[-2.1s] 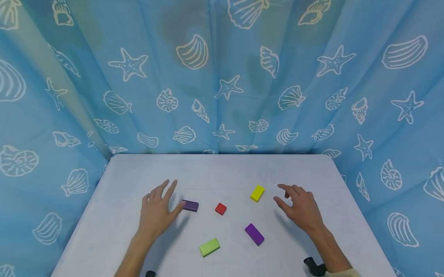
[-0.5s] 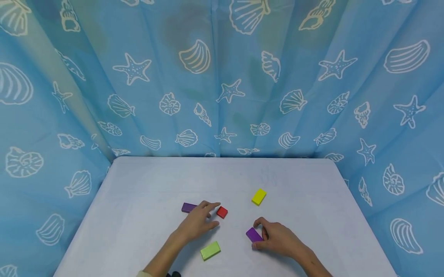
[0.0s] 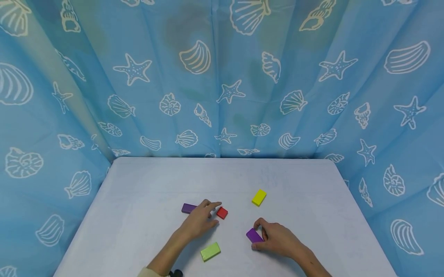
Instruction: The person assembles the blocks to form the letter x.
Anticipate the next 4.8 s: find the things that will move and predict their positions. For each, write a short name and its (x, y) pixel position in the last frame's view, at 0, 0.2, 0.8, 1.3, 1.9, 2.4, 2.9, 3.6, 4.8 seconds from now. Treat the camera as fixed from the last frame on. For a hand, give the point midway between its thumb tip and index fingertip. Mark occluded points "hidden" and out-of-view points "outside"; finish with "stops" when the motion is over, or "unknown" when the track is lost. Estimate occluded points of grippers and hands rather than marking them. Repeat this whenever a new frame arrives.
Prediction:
bright purple rectangular block: (255, 237) (255, 237) (255, 237) (255, 237) (255, 237) (255, 237) (254, 237) (251, 236) (245, 235)
right hand: (254, 234) (255, 234) (255, 234) (254, 234) (255, 234) (255, 235) (254, 235) (251, 233) (245, 232)

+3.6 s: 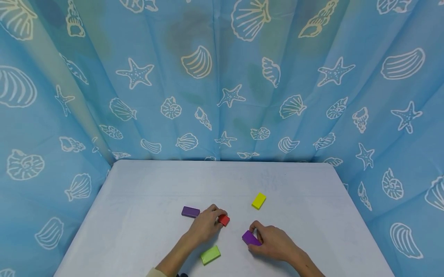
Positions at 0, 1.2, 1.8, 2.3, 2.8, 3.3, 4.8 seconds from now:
bright purple rectangular block: (251, 239) (245, 238) (243, 237) (242, 236) (240, 234) (238, 232) (235, 230)
right hand: (251, 236) (245, 235) (243, 234) (242, 233) (240, 232) (239, 229) (236, 227)

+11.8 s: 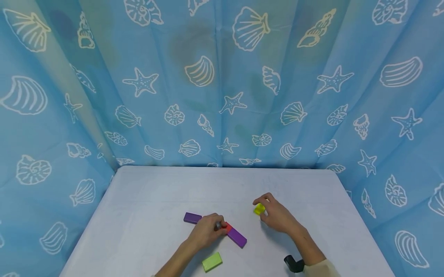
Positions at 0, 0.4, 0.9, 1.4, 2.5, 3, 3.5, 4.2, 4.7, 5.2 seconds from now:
yellow rectangular block: (260, 209) (260, 209) (260, 209) (261, 209) (260, 209) (259, 209) (259, 208) (257, 209) (255, 209) (250, 210)

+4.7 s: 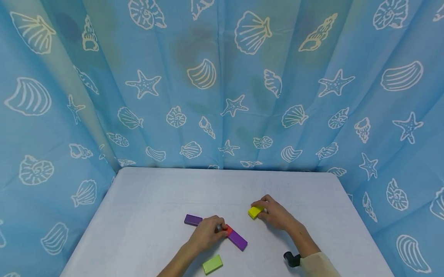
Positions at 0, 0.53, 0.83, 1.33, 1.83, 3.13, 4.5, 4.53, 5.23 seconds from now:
yellow rectangular block: (255, 212) (251, 212) (248, 213) (243, 215) (239, 218) (235, 221) stops
right hand: (257, 208) (251, 209) (249, 210) (245, 211) (241, 214) (237, 218) stops

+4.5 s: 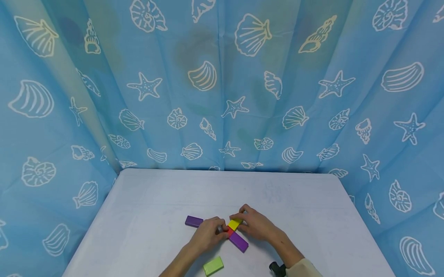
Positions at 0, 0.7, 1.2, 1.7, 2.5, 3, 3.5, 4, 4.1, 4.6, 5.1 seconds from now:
left hand: (232, 229) (231, 230) (231, 230) (231, 230) (232, 230) (232, 230) (232, 229) (231, 223) (229, 221) (219, 213) (213, 216)

